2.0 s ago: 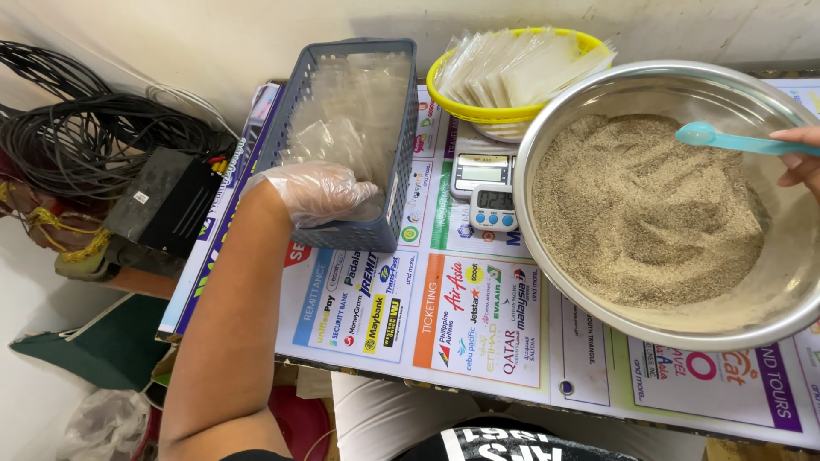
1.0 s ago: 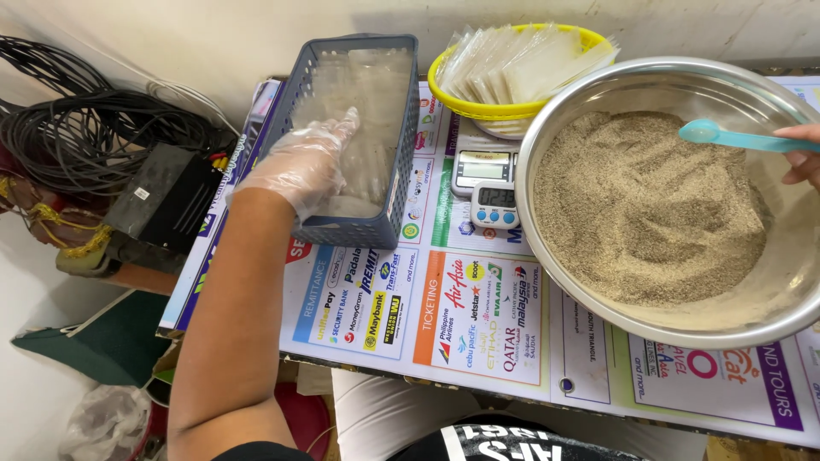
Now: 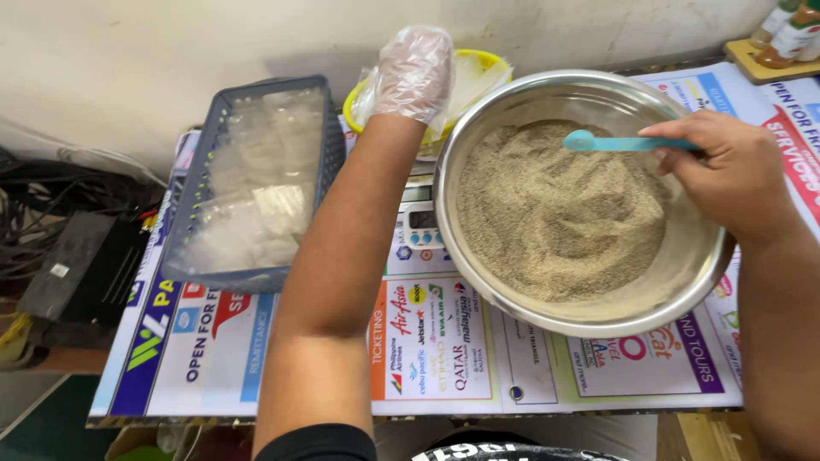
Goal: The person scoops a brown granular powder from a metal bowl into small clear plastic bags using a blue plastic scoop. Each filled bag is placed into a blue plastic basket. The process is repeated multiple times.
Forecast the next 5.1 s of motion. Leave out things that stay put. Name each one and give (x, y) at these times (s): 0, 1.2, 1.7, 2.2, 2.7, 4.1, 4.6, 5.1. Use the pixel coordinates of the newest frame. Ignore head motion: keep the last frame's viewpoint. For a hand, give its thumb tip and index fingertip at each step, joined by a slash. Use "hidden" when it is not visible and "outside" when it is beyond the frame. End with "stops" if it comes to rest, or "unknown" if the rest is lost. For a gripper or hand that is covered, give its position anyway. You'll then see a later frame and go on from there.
blue plastic scoop: (625, 143) (621, 141) (628, 139) (618, 159) (595, 184) (604, 176) (633, 131) (594, 202)
small clear plastic bag: hidden (543, 163) (544, 179) (542, 173) (547, 181) (551, 176) (540, 157) (542, 152)
left hand: (426, 54)/(435, 59) (519, 172)/(532, 155) (531, 186)/(521, 190) (529, 184)/(521, 187) (544, 185)/(548, 174) (520, 194)/(557, 135) (538, 195)/(524, 125) (542, 192)/(530, 128)
right hand: (667, 154)/(646, 130) (658, 150)/(643, 136) (659, 145)/(657, 133) (647, 158)/(650, 150) (621, 185)/(610, 163) (636, 180)/(618, 164) (673, 143)/(664, 138) (624, 202)/(600, 191)

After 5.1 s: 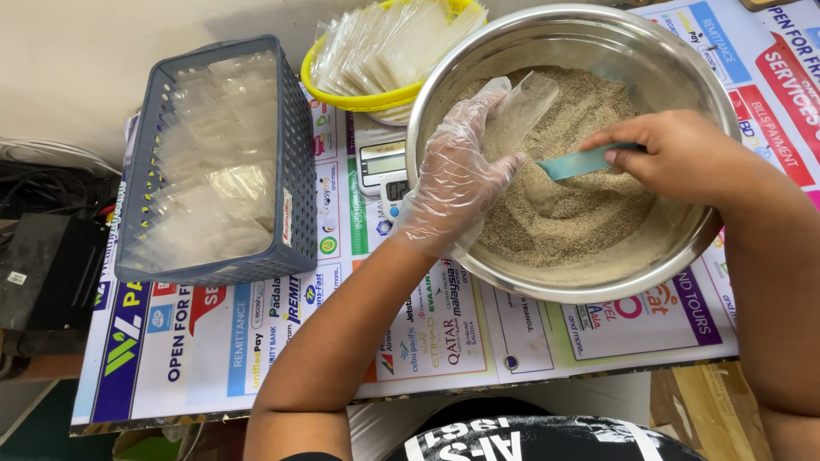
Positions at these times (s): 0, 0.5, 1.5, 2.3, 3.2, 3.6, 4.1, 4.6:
blue plastic scoop: (579, 163) (575, 172) (595, 115) (622, 80) (600, 104) (601, 106) (606, 109) (598, 104)
small clear plastic bag: (520, 113) (521, 111) (504, 98) (520, 122) (515, 126) (518, 126) (530, 129) (525, 132)
left hand: (522, 156)/(505, 86) (527, 161)/(506, 89) (504, 147)/(481, 69) (509, 166)/(492, 89) (522, 172)/(496, 98) (510, 172)/(488, 95) (506, 172)/(495, 93) (528, 181)/(527, 109)
right hand: (611, 160)/(585, 150) (591, 183)/(580, 157) (610, 128)/(609, 101) (636, 101)/(637, 73) (614, 120)/(620, 87) (617, 125)/(618, 94) (622, 125)/(623, 93) (631, 100)/(632, 93)

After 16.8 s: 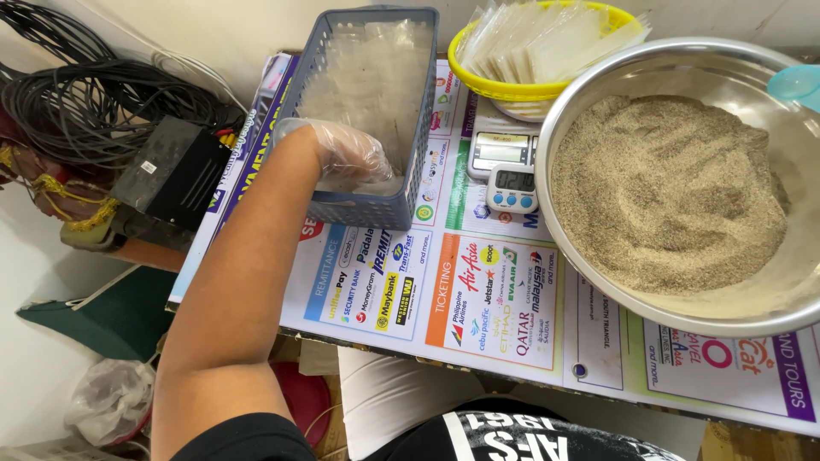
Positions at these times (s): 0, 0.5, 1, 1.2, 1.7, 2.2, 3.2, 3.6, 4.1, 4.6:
blue plastic scoop: hidden hidden outside outside outside (810, 121) (783, 146) (753, 158) (701, 191) (727, 175)
small clear plastic bag: hidden hidden hidden hidden hidden (679, 79) (679, 148) (668, 155) (672, 176) (686, 169)
left hand: (390, 181)/(378, 185) (391, 172)/(381, 174) (435, 65)/(435, 87) (528, 25)/(524, 42) (538, 3)/(540, 22) (640, 96)/(645, 105) (659, 154)/(647, 157) (661, 160)/(642, 159) (657, 186)/(702, 169) (669, 196)/(708, 138)

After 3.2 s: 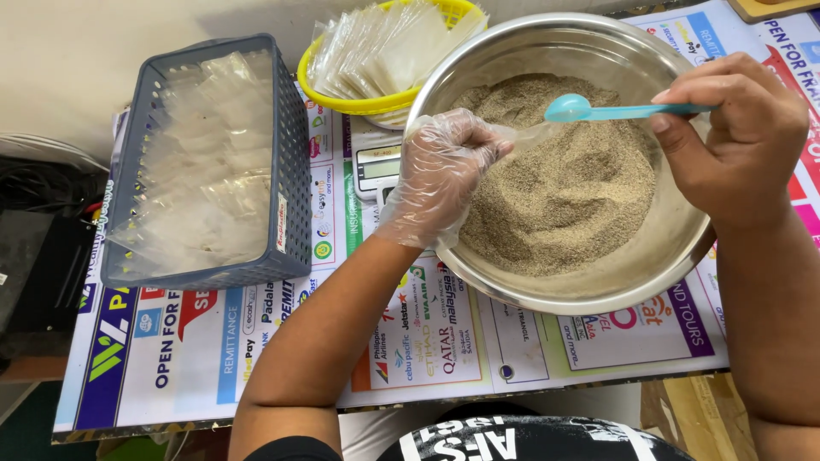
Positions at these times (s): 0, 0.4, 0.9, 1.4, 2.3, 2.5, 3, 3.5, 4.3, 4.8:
blue plastic scoop: (618, 113) (596, 130) (565, 167) (581, 149) (627, 107) (575, 156) (565, 159) (588, 119) (588, 114) (661, 60)
small clear plastic bag: (528, 136) (522, 144) (529, 165) (543, 152) (512, 113) (514, 108) (512, 106) (502, 98) (514, 126) (507, 98)
left hand: (512, 145)/(503, 151) (517, 150)/(501, 153) (520, 176)/(550, 155) (540, 179)/(551, 120) (507, 149)/(489, 74) (499, 151)/(490, 73) (497, 148)/(485, 71) (494, 146)/(474, 64) (499, 163)/(501, 92) (503, 162)/(521, 100)
right hand: (647, 106)/(668, 101) (629, 119)/(645, 115) (579, 171)/(585, 132) (600, 149)/(601, 107) (662, 113)/(646, 93) (609, 159)/(589, 148) (577, 181)/(568, 152) (598, 138)/(601, 106) (605, 120)/(608, 97) (679, 70)/(694, 63)

